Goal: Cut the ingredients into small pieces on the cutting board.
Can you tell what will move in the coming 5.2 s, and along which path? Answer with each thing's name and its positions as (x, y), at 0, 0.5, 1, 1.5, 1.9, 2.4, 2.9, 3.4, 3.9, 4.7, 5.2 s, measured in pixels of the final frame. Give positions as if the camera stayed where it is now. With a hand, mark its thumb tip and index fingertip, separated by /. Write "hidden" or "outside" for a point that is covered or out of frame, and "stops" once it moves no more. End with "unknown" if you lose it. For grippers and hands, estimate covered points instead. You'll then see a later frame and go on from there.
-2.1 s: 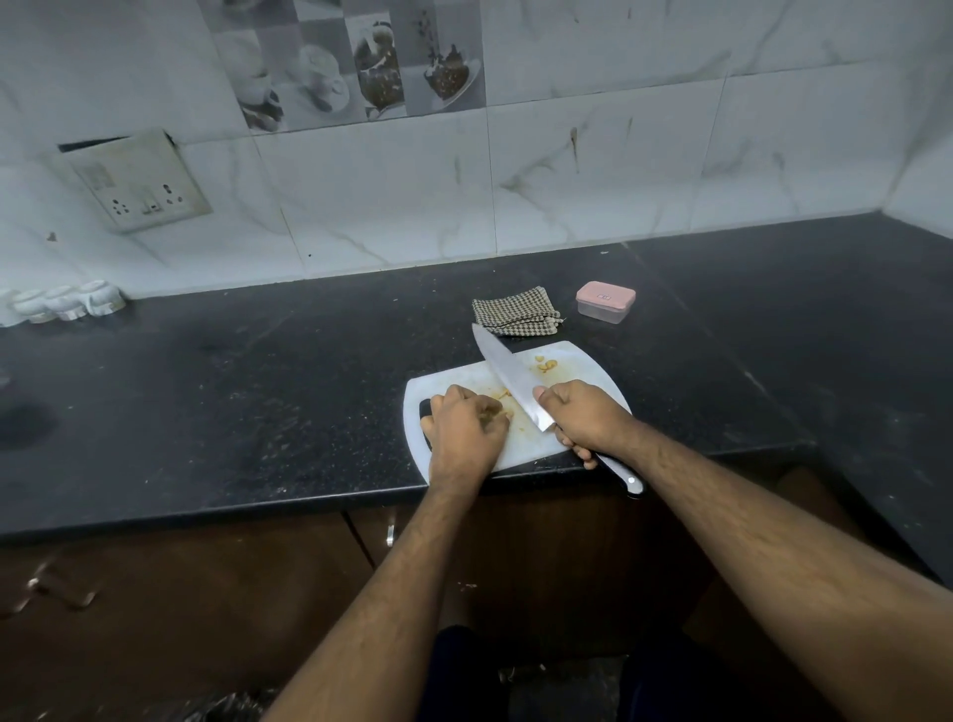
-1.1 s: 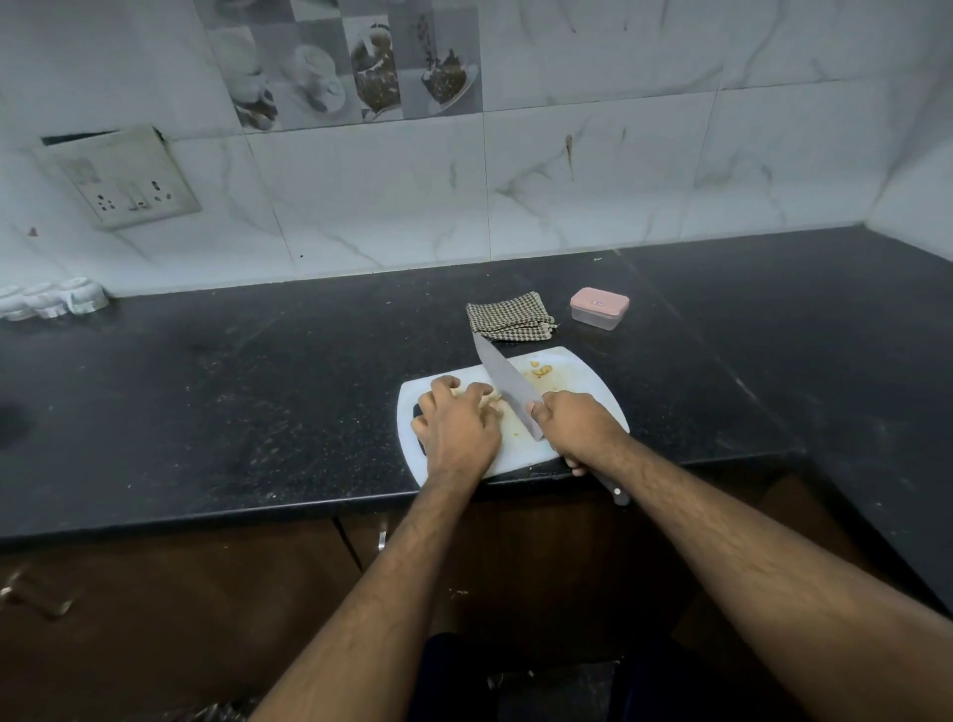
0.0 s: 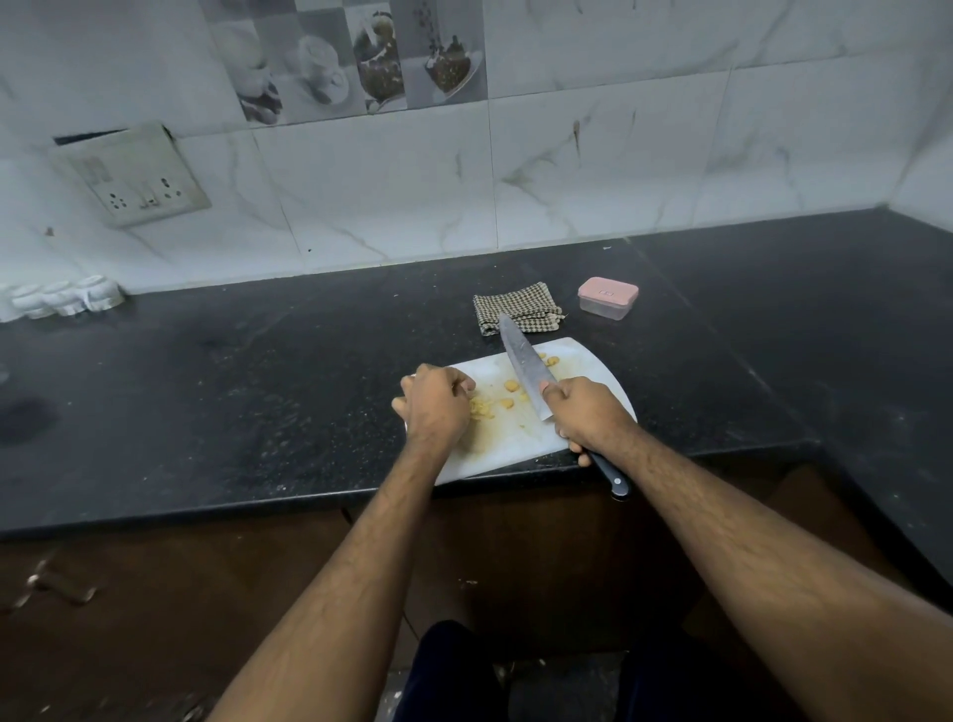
large chef's knife with black handle: (541, 392) (540, 389) (524, 394) (510, 395) (497, 394) (501, 393) (496, 392) (500, 392) (495, 395) (501, 391) (507, 386)
small piece of ginger: (472, 402) (504, 405) stops
left hand: (457, 383)/(474, 387) (505, 397)/(499, 396) (489, 399)/(494, 400) (492, 398)/(492, 397) (485, 402)/(489, 405) (487, 399)/(488, 401) (485, 399)/(486, 400) (485, 400)/(487, 405) (483, 400)/(488, 409) (479, 398)/(484, 404) (493, 400)/(488, 396)
right hand: (545, 382)/(547, 399) (544, 380)/(549, 403) (530, 392)/(544, 407) (521, 402)/(533, 406) (523, 417)/(516, 402) (517, 405)/(515, 396) (512, 409)/(511, 402) (508, 401)/(518, 402) (514, 413)/(508, 401) (509, 400)/(516, 398) (513, 398)/(525, 401)

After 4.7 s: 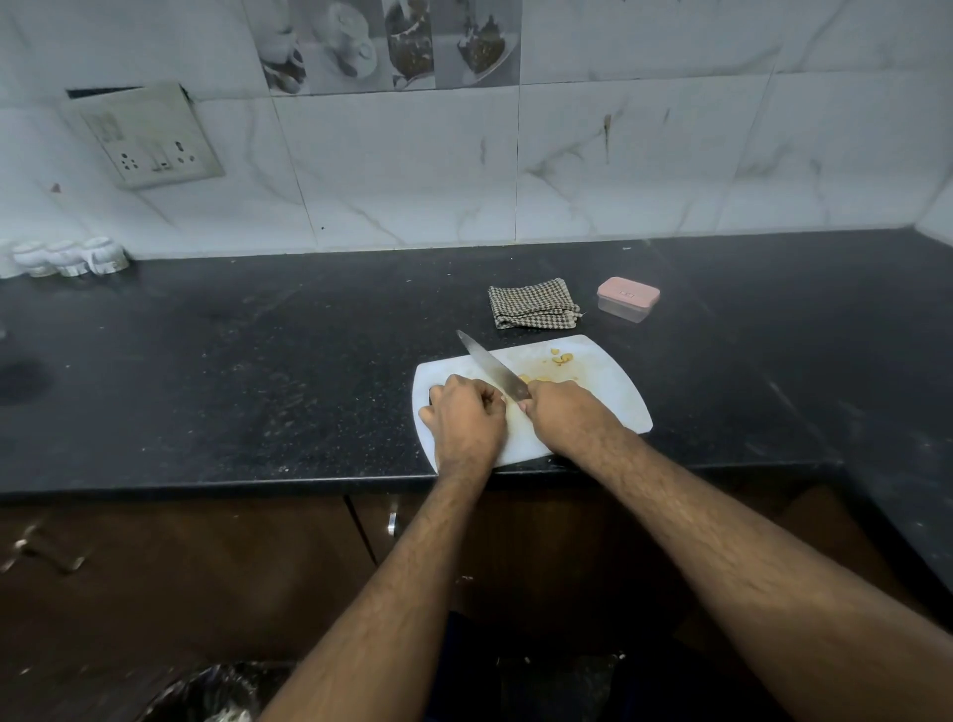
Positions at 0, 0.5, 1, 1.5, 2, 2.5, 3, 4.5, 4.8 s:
large chef's knife with black handle: (515, 387) (522, 382) (517, 384) (513, 385) (523, 384) (548, 377) stops
left hand: (492, 392)/(496, 399) (507, 395)/(501, 391) (507, 392)/(506, 392) (505, 394)/(506, 397) (504, 394)/(502, 396) (507, 387)/(502, 384) (498, 391)/(498, 390) (516, 392)/(512, 387) (515, 394)/(518, 392)
right hand: (523, 396)/(530, 395) (528, 394)/(538, 398) (528, 397)/(536, 399) (528, 406)/(531, 397) (527, 392)/(537, 405) (551, 369)/(562, 400) stops

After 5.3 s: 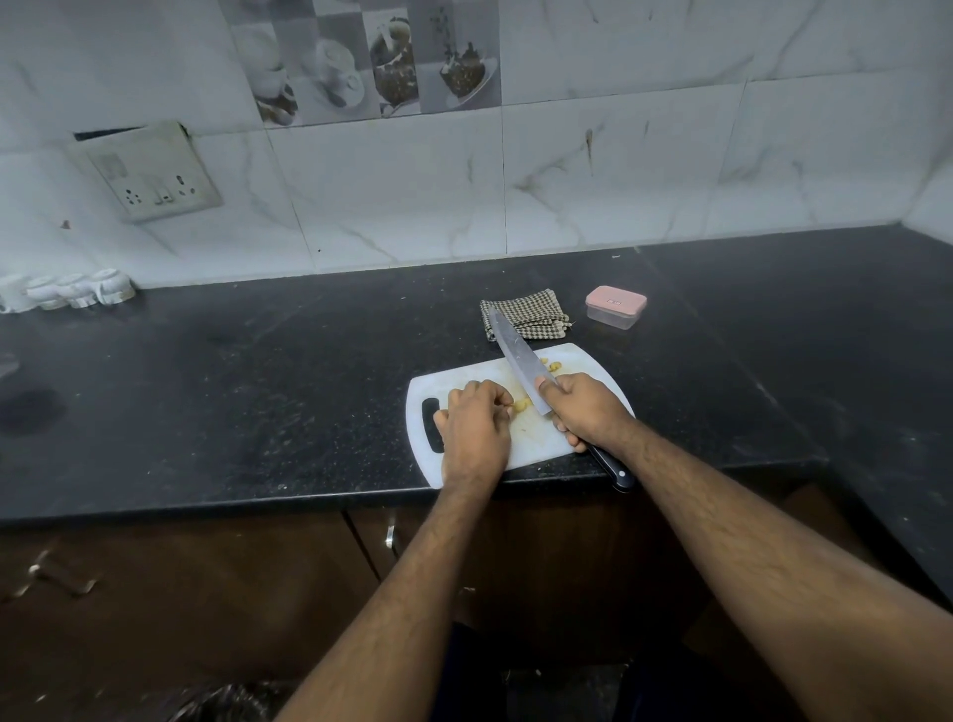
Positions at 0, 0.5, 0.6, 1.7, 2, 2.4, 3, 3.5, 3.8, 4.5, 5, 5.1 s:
large chef's knife with black handle: (538, 384) (536, 384) (535, 384) (515, 389) (513, 389) (508, 389) stops
right hand: (540, 376)/(550, 408) (539, 377)/(547, 408) (538, 378)/(550, 405) (522, 391)/(544, 413) (520, 392)/(538, 411) (518, 390)/(532, 404) (518, 390)/(531, 410) (511, 393)/(523, 400) stops

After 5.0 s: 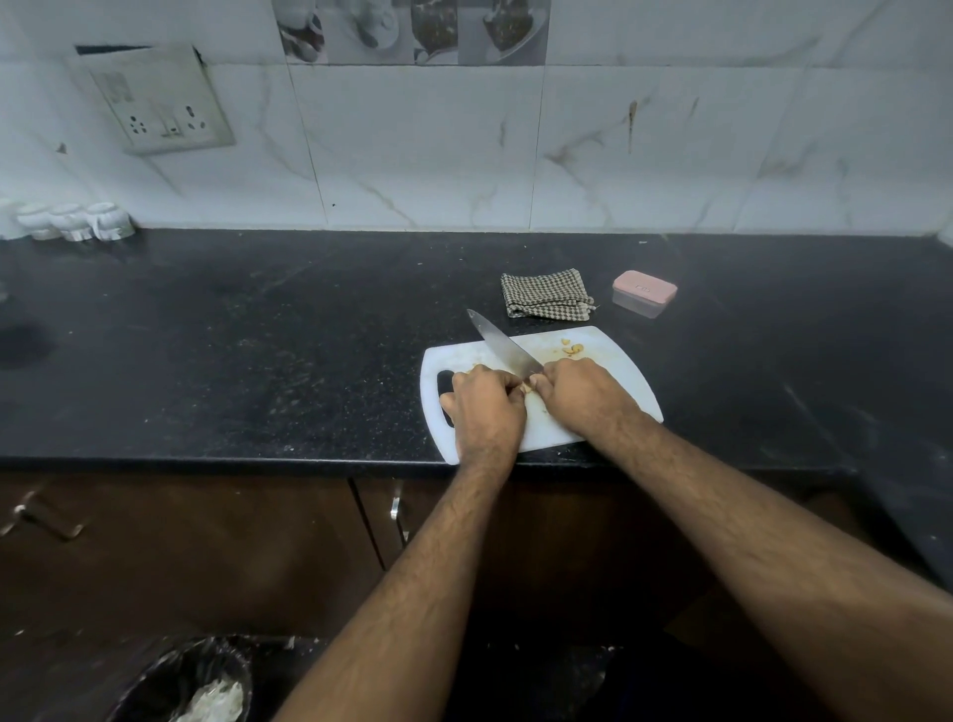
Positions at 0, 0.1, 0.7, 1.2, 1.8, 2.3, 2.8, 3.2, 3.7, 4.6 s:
large chef's knife with black handle: (526, 363) (526, 363) (521, 365) (525, 365) (519, 366) (535, 362) (553, 365) stops
left hand: (515, 381)/(519, 378) (515, 381)/(518, 377) (514, 380)/(517, 377) (512, 380)/(517, 379) (514, 378)/(517, 378) (513, 379)/(514, 379) (525, 383)/(523, 365) (530, 384)/(522, 385) (492, 370)/(500, 371) (487, 375)/(492, 370)
right hand: (536, 371)/(549, 385) (535, 370)/(547, 383) (533, 372)/(542, 384) (535, 373)/(548, 393) (530, 372)/(541, 385) (540, 369)/(552, 391) (555, 359)/(565, 387) stops

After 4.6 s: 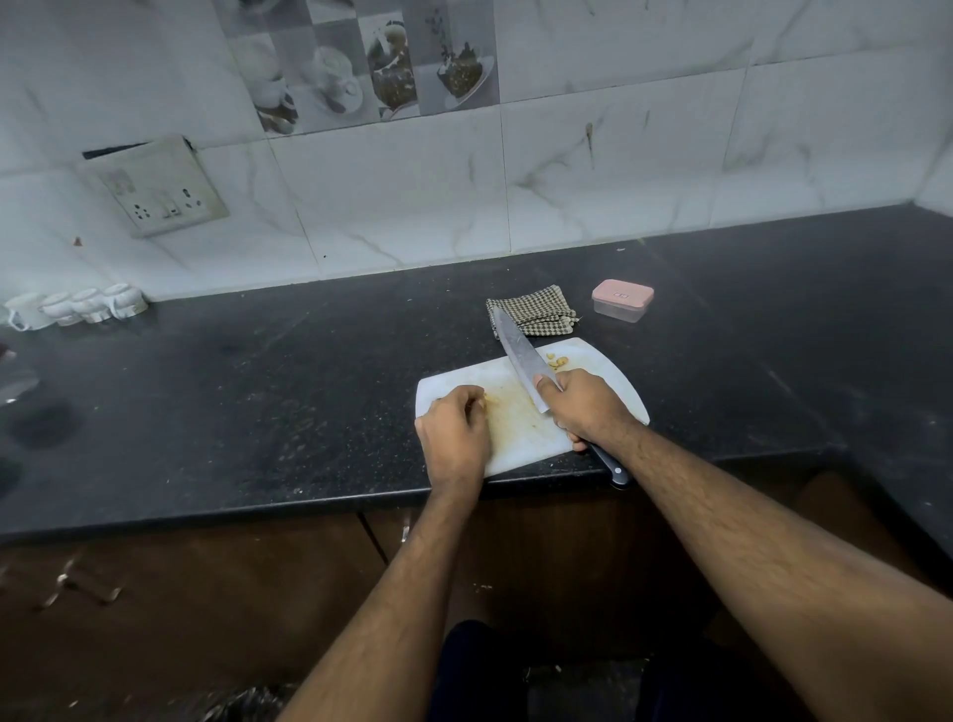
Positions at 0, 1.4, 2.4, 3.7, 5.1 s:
large chef's knife with black handle: (538, 378) (537, 379) (551, 371) (541, 376) (514, 383)
small piece of ginger: hidden hidden (537, 395) (520, 412) (511, 407)
left hand: (476, 399)/(481, 393) (482, 400)/(481, 394) (535, 391)/(531, 387) (520, 403)/(513, 401) (506, 402)/(506, 400)

